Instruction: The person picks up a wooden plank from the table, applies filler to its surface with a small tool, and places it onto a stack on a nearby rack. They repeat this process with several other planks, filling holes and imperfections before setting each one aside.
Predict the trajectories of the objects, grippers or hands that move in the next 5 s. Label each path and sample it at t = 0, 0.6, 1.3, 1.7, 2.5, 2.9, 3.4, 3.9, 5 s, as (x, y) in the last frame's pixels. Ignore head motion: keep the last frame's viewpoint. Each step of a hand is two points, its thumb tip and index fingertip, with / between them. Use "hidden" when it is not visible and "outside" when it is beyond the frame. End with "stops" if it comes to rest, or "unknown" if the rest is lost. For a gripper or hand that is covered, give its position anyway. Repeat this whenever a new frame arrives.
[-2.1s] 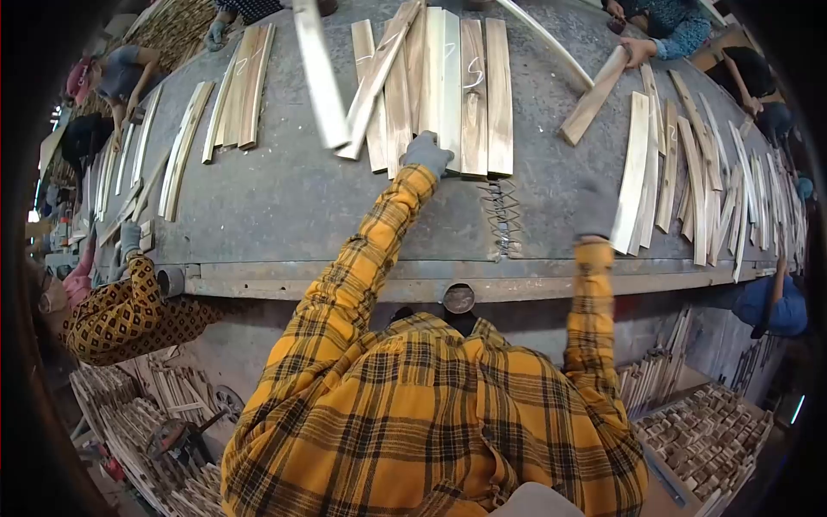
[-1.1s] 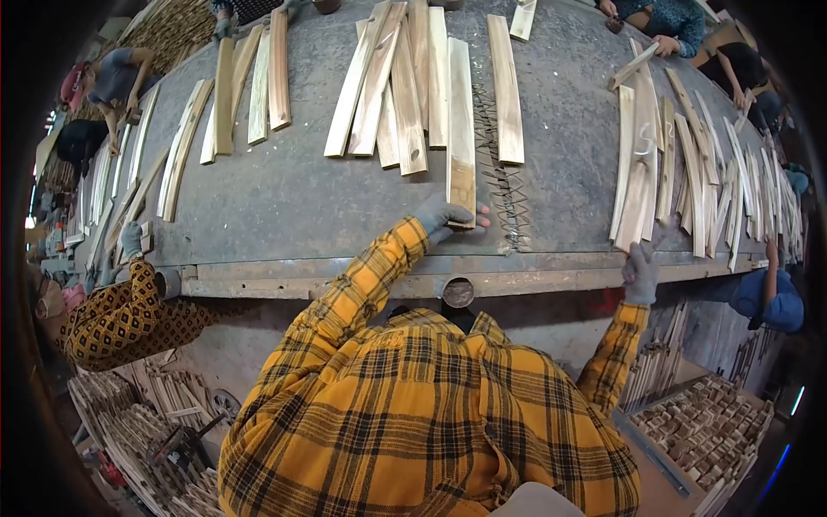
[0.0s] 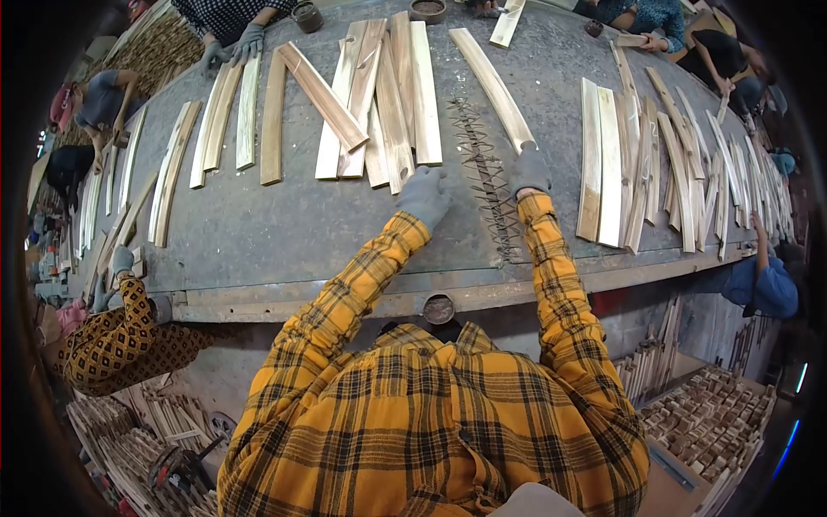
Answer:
small metal putty knife: hidden hidden hidden (449, 271) (418, 314) (463, 241) (478, 226) (413, 301) (462, 233)
pale plank with notched edge: (495, 88) (508, 148) (464, 175) (363, 237) (362, 252) (389, 252) (401, 261) (364, 245) (388, 266)
left hand: (447, 194)/(442, 175) (425, 222)/(420, 210) (499, 218)/(496, 201) (369, 264)/(376, 253) (355, 286)/(361, 258) (362, 297)/(369, 259) (373, 301)/(377, 273) (350, 284)/(352, 244) (364, 303)/(370, 272)
right hand: (499, 153)/(525, 145) (541, 208)/(531, 207) (506, 251)/(494, 246) (466, 289)/(461, 280) (427, 317)/(431, 314) (475, 264)/(476, 252) (484, 248)/(485, 238) (427, 309)/(426, 305) (475, 259)/(478, 247)

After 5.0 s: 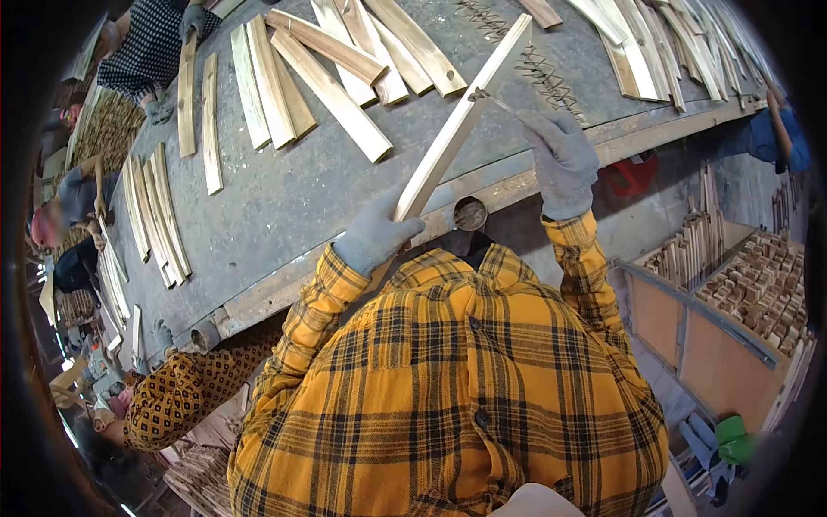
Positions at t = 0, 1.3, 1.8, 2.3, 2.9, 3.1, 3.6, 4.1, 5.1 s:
small metal putty knife: (504, 107) (503, 104) (504, 105) (515, 101) (497, 124) (512, 113) (526, 118) (526, 117) (507, 121)
pale plank with notched edge: (447, 142) (464, 138) (456, 127) (452, 138) (459, 141) (458, 140) (462, 135) (458, 147) (461, 143)
left hand: (421, 224)/(415, 191) (440, 230)/(443, 205) (419, 224)/(411, 189) (409, 229)/(403, 181) (413, 226)/(411, 181) (419, 233)/(412, 187) (416, 234)/(409, 190) (411, 245)/(406, 195) (416, 241)/(413, 193)
right hand: (527, 131)/(527, 116) (519, 130)/(519, 113) (533, 131)/(531, 120) (540, 125)/(533, 112) (527, 150)/(518, 134) (531, 143)/(533, 125) (537, 148)/(542, 132) (539, 143)/(542, 131) (517, 154)/(521, 131)

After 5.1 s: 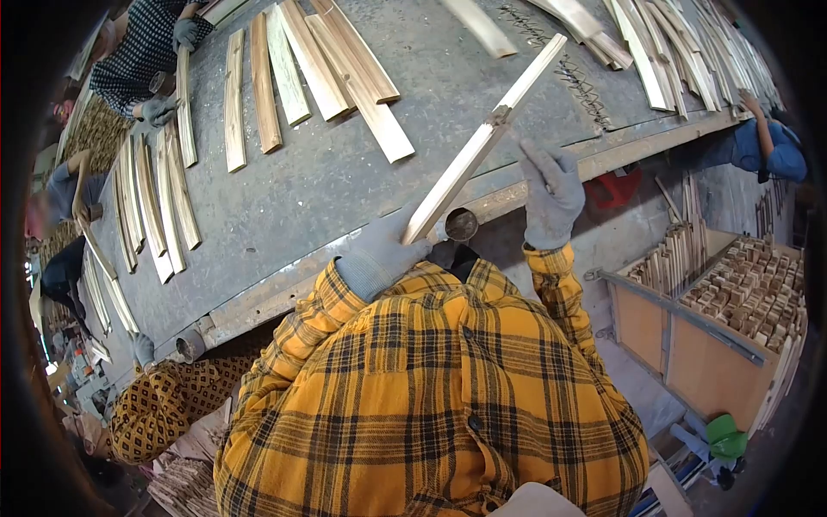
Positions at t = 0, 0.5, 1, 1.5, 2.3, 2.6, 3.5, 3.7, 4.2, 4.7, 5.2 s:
small metal putty knife: (514, 134) (519, 142) (551, 141) (560, 203) (658, 248) (642, 250) (683, 247) (676, 247) (676, 246) (627, 251) (525, 356)
pale plank with notched edge: (470, 154) (473, 141) (485, 166) (539, 196) (640, 234) (641, 233) (681, 236) (682, 231) (680, 225) (652, 200) (625, 275)
left hand: (425, 247)/(421, 201) (408, 230)/(412, 186) (424, 252)/(427, 201) (453, 261)/(478, 206) (536, 268)/(574, 226) (542, 254)/(579, 216) (611, 260)/(620, 236) (622, 258)/(624, 236) (623, 251)/(629, 225) (591, 225)/(607, 201) (602, 269)/(607, 273)
right hand: (522, 165)/(527, 144) (540, 168)/(535, 155) (557, 167)/(562, 151) (572, 232)/(578, 211) (655, 273)/(662, 263) (651, 279)/(655, 260) (676, 262)/(686, 257) (672, 264)/(681, 258) (669, 263)/(680, 257) (629, 271)/(633, 259) (523, 361)/(523, 353)

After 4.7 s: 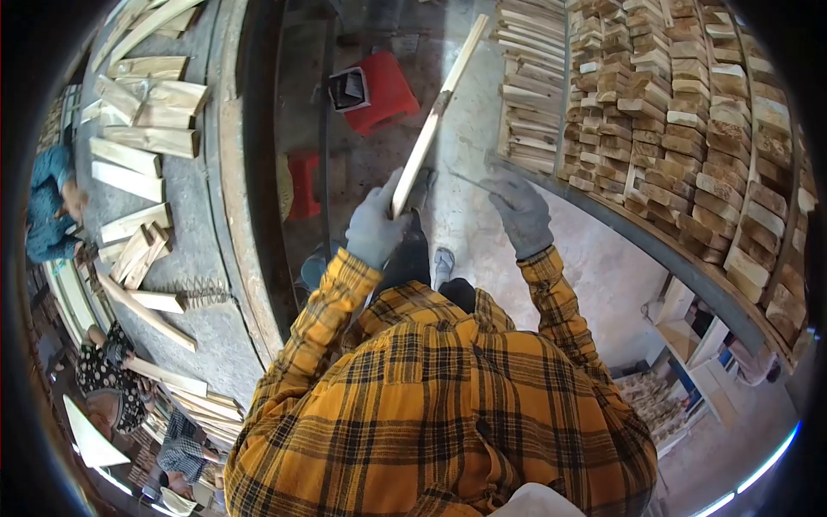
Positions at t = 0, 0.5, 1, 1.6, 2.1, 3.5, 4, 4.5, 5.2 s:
small metal putty knife: (473, 182) (505, 286) (483, 297) (482, 291) (507, 299) (244, 400) (224, 426) hidden hidden
pale plank with notched edge: (433, 123) (532, 128) (548, 151) (544, 134) (544, 134) hidden hidden hidden hidden
light brown plank with chalk mark: hidden hidden hidden hidden hidden hidden (193, 458) (206, 489) (171, 434)
left hand: (409, 214)/(401, 168) (509, 138)/(518, 133) (552, 165)/(553, 161) (529, 129)/(527, 122) (505, 77)/(503, 84) (267, 479)/(262, 473) (210, 430)/(208, 438) (235, 470)/(222, 455) (200, 427)/(198, 430)
right hand: (495, 197)/(487, 183) (506, 292)/(502, 285) (493, 304)/(490, 298) (493, 299)/(488, 291) (514, 308)/(512, 301) (254, 405)/(251, 397) (234, 431)/(229, 423) (219, 451)/(217, 442) (185, 394)/(174, 383)

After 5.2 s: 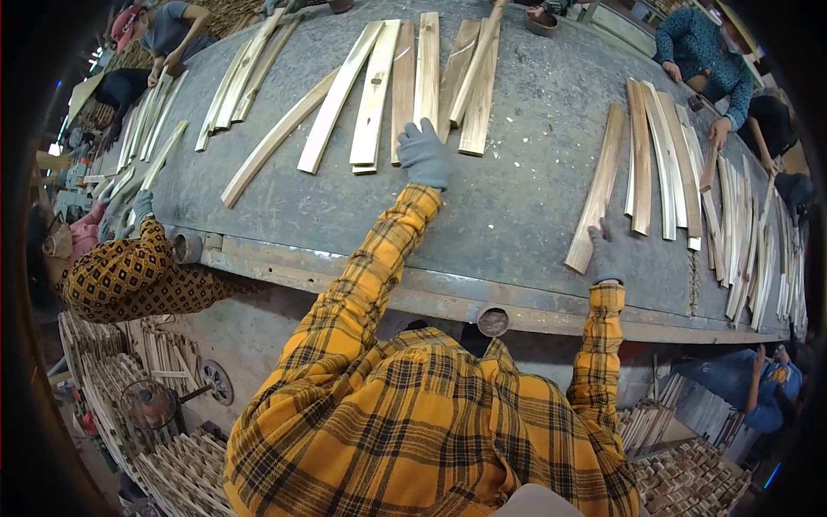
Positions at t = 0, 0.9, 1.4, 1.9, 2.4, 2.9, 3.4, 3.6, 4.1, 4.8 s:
small metal putty knife: hidden (494, 195) hidden hidden hidden (524, 202) hidden hidden hidden (442, 194)
pale knotty plank with chalk mark: (428, 75) (446, 167) (579, 194) (595, 204) (590, 175) (568, 170) stops
brown grained plank with chalk line: (456, 71) (456, 71) (456, 71) (455, 144) (396, 190) (380, 241) (371, 240) (391, 223) (577, 193) (559, 214)
reddish-brown plank: (403, 88) (403, 88) (403, 88) (403, 88) (403, 88) (403, 88) (403, 88) (403, 88) (407, 97) (357, 194)
left hand: (438, 145)/(424, 131) (405, 263)/(427, 265) (464, 200)/(454, 188) (447, 188)/(452, 179) (390, 263)/(386, 228) (359, 288)/(374, 298) (385, 284)/(404, 282) (410, 269)/(435, 276) (432, 154)/(410, 130) (379, 232)/(396, 233)
right hand: (590, 228)/(603, 219) (467, 209)/(463, 210) (576, 203)/(581, 197) (575, 245)/(595, 233) (578, 219)/(611, 208) (514, 213)/(522, 205) (415, 246)/(412, 243) (429, 247)/(423, 240) (584, 220)/(599, 211) (426, 209)/(426, 214)

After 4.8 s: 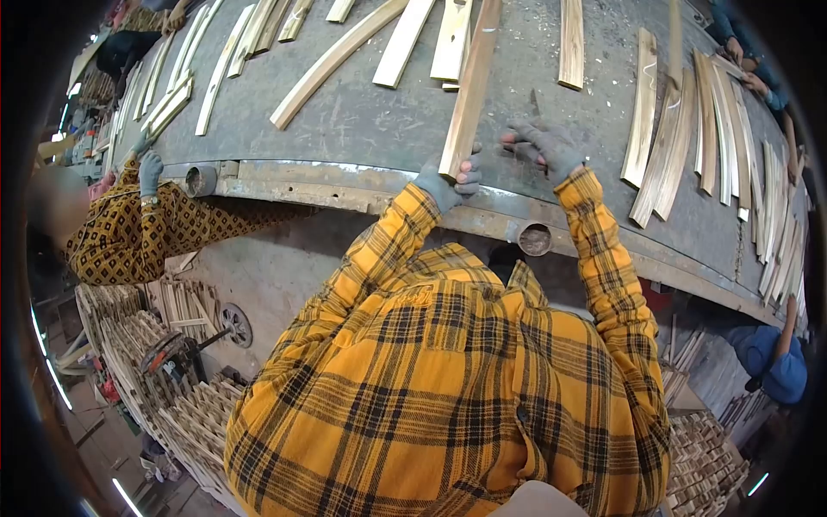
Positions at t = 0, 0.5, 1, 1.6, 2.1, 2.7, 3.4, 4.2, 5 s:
small metal putty knife: (536, 109) (509, 171) (490, 184) (521, 221) (542, 250) (527, 189) (530, 188) (511, 217) (640, 131)
reddish-brown plank: (472, 84) (491, 102) (498, 107) (505, 123) (510, 124) (562, 130) (554, 125) (554, 114) (623, 119)
left hand: (456, 145)/(477, 147) (465, 144)/(470, 151) (473, 146)/(473, 150) (480, 133)/(498, 139) (476, 124)/(502, 140) (511, 125)/(526, 141) (503, 122)/(525, 137) (485, 126)/(514, 153) (520, 190)/(522, 167)
right hand: (520, 122)/(514, 129) (527, 191)/(513, 171) (522, 214)/(501, 187) (568, 249)/(567, 243) (557, 256)/(555, 255) (553, 214)/(546, 194) (555, 227)/(548, 202) (547, 236)/(529, 208) (629, 156)/(626, 145)

